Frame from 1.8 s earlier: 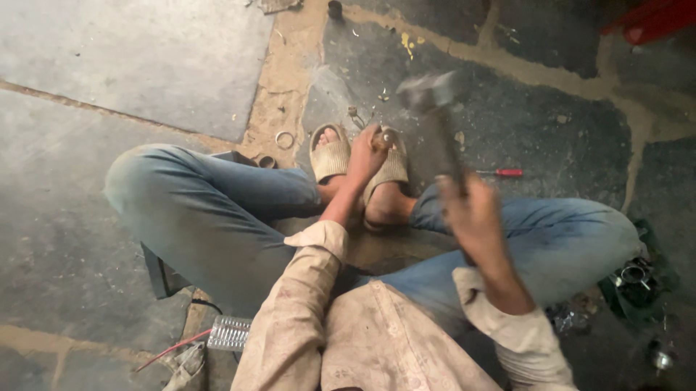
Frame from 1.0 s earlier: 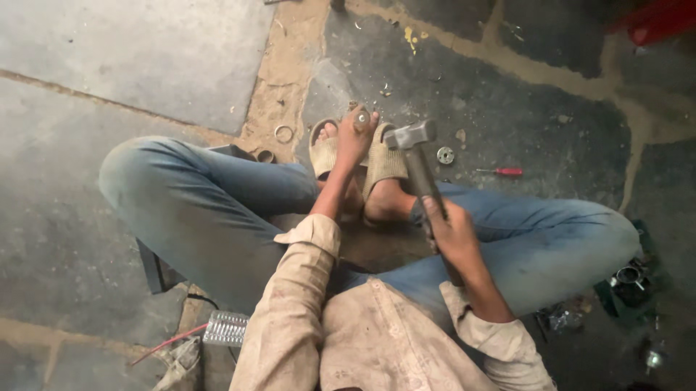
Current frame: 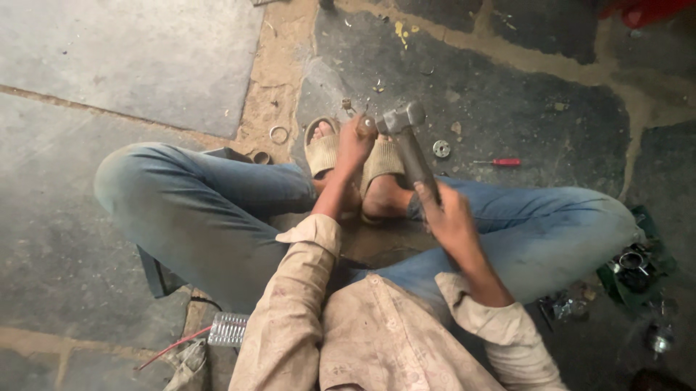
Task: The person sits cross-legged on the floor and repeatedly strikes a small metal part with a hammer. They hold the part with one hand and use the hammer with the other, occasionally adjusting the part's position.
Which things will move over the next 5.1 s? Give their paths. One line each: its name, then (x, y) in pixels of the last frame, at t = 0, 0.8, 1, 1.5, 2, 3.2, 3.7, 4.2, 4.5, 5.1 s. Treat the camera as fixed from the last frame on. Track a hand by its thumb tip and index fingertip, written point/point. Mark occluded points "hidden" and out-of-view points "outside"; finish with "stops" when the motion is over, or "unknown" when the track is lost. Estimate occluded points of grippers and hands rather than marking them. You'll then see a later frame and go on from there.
steel hammer with dark handle: (414, 159) (429, 162) (414, 173) (413, 178) (409, 180) (400, 195) (405, 182) (388, 160) (543, 125) (408, 167)
amber-handled screwdriver: (365, 127) (337, 117) (341, 120) (346, 123) (341, 124) (340, 127) (349, 128) (358, 129) (363, 129) (350, 129)
left hand: (374, 123)/(368, 122) (355, 110)/(352, 114) (358, 114)/(353, 118) (362, 119)/(355, 126) (357, 120)/(351, 128) (360, 120)/(353, 129) (368, 123)/(358, 130) (381, 132)/(377, 133) (378, 128)/(372, 133) (368, 127)/(359, 132)
right hand: (422, 185)/(425, 197) (434, 190)/(427, 208) (419, 193)/(413, 214) (420, 199)/(413, 220) (416, 200)/(409, 218) (409, 200)/(399, 222) (408, 196)/(403, 215) (392, 182)/(411, 180) (440, 176)/(439, 177) (415, 185)/(412, 205)

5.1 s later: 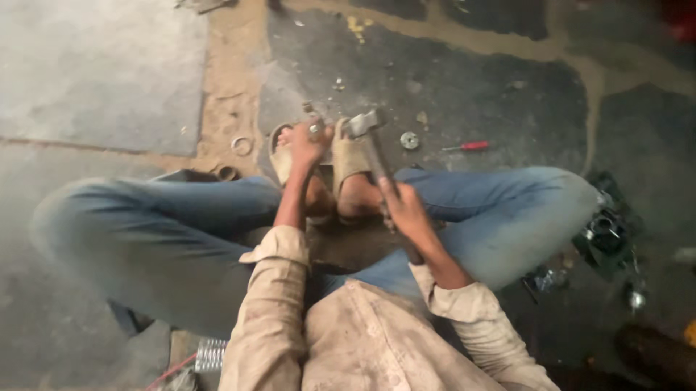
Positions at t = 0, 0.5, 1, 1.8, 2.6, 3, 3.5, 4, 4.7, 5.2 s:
steel hammer with dark handle: (376, 163) (373, 172) (374, 174) (383, 103) (376, 178) (376, 175) (372, 178) (370, 180) stops
amber-handled screwdriver: (315, 131) (274, 128) (286, 127) (326, 124) (276, 125) (253, 146) (273, 130) (298, 126) (303, 126) (305, 127)
left hand: (333, 127)/(325, 134) (293, 113)/(292, 121) (307, 114)/(301, 121) (340, 117)/(334, 122) (290, 105)/(292, 117) (242, 125)/(250, 127) (284, 114)/(284, 121) (313, 116)/(309, 125) (320, 119)/(316, 125) (322, 119)/(317, 125)
right hand: (386, 181)/(386, 200) (382, 183)/(380, 205) (382, 185)/(381, 208) (400, 143)/(411, 146) (388, 182)/(380, 206) (388, 179)/(377, 204) (384, 181)/(374, 208) (381, 182)/(372, 209) (379, 185)/(371, 211) (377, 187)/(372, 209)

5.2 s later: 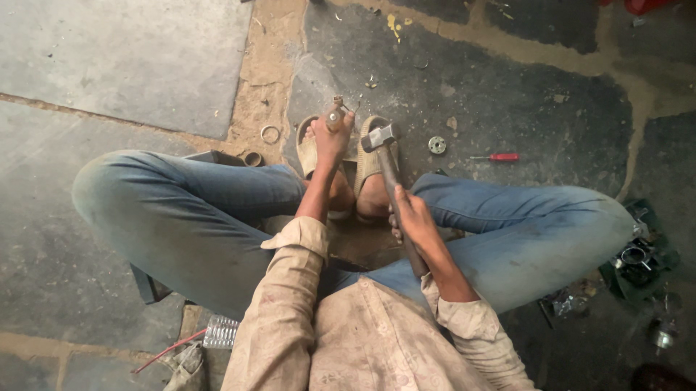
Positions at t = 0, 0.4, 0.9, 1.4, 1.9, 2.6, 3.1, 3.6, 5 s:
steel hammer with dark handle: (390, 179) (397, 165) (404, 147) (416, 151) (459, 154) (454, 131) (416, 171) (413, 170) (422, 151)
amber-handled screwdriver: (334, 121) (348, 122) (368, 130) (373, 129) (367, 124) (358, 120) (301, 117) (325, 119) (352, 120)
left hand: (351, 114)/(346, 119) (361, 114)/(352, 111) (375, 121)/(371, 114) (377, 123)/(369, 106) (371, 116)/(362, 105) (372, 110)/(362, 101) (314, 103)/(310, 106) (341, 112)/(338, 122) (366, 115)/(359, 109)
right hand: (401, 187)/(392, 209) (403, 183)/(400, 203) (409, 165)/(420, 172) (418, 179)/(421, 199) (434, 165)/(441, 185) (457, 156)/(443, 184) (431, 173)/(416, 201) (429, 175)/(414, 202) (426, 173)/(425, 192)

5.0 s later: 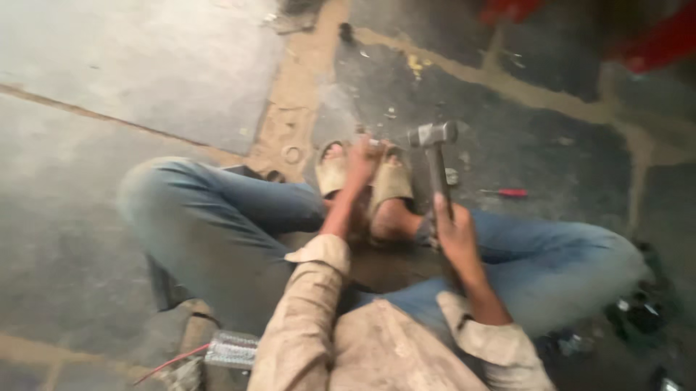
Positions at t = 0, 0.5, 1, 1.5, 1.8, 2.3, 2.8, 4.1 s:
steel hammer with dark handle: (438, 179) (417, 200) (424, 174) (428, 185) (449, 176) (423, 205) (412, 207) (430, 178)
amber-handled screwdriver: (371, 147) (365, 150) (381, 155) (389, 157) (332, 141) (337, 141) (357, 148) (395, 164)
left hand: (385, 143)/(378, 137) (380, 143)/(371, 140) (393, 151)/(384, 139) (399, 155)/(393, 139) (349, 131)/(347, 135) (352, 132)/(351, 143) (372, 143)/(365, 141) (400, 156)/(394, 147)
right hand: (442, 200)/(439, 219) (427, 216)/(425, 235) (430, 196)/(437, 206) (434, 203)/(442, 226) (458, 196)/(442, 221) (434, 211)/(418, 235) (422, 217)/(411, 239) (435, 196)/(432, 221)

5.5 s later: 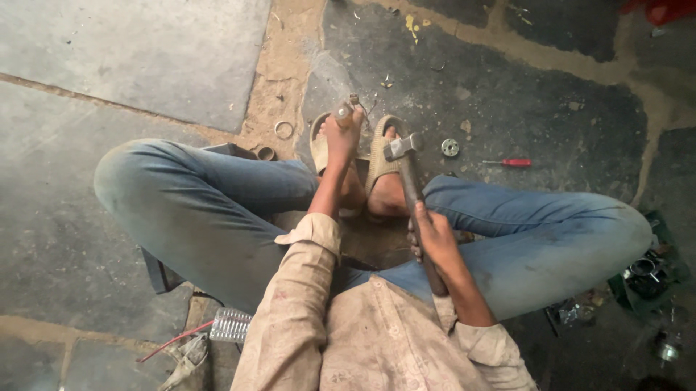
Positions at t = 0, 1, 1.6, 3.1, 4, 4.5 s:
steel hammer with dark handle: (412, 189) (642, 229) (419, 150) (558, 96) (415, 179) (415, 177)
amber-handled screwdriver: (345, 117) (382, 128) (378, 129) (382, 125) (307, 121) (319, 117)
left hand: (360, 110)/(354, 115) (388, 123)/(381, 115) (386, 124)/(379, 116) (387, 121)/(378, 109) (315, 104)/(325, 115) (332, 101)/(332, 109)
right hand: (421, 204)/(413, 227) (509, 178)/(498, 180) (422, 187)/(428, 191) (527, 178)/(513, 194) (429, 186)/(417, 212) (430, 185)/(414, 211)

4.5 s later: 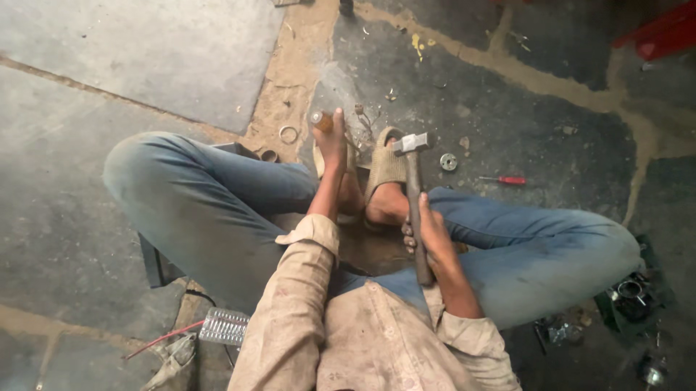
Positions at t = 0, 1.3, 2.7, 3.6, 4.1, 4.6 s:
steel hammer with dark handle: (414, 187) (458, 185) (451, 196) (445, 203) stops
amber-handled screwdriver: (324, 124) (395, 149) (403, 175) (399, 173) (402, 170) (399, 164)
left hand: (338, 109)/(337, 117) (405, 137)/(395, 136) (415, 178)/(424, 168) (413, 177)/(424, 165) (411, 172)/(422, 161) (411, 171)/(417, 154)
right hand: (428, 196)/(412, 220) (463, 203)/(450, 227) (464, 208)/(443, 231) (457, 213)/(437, 236) (462, 214)/(441, 237) (463, 215)/(442, 238)

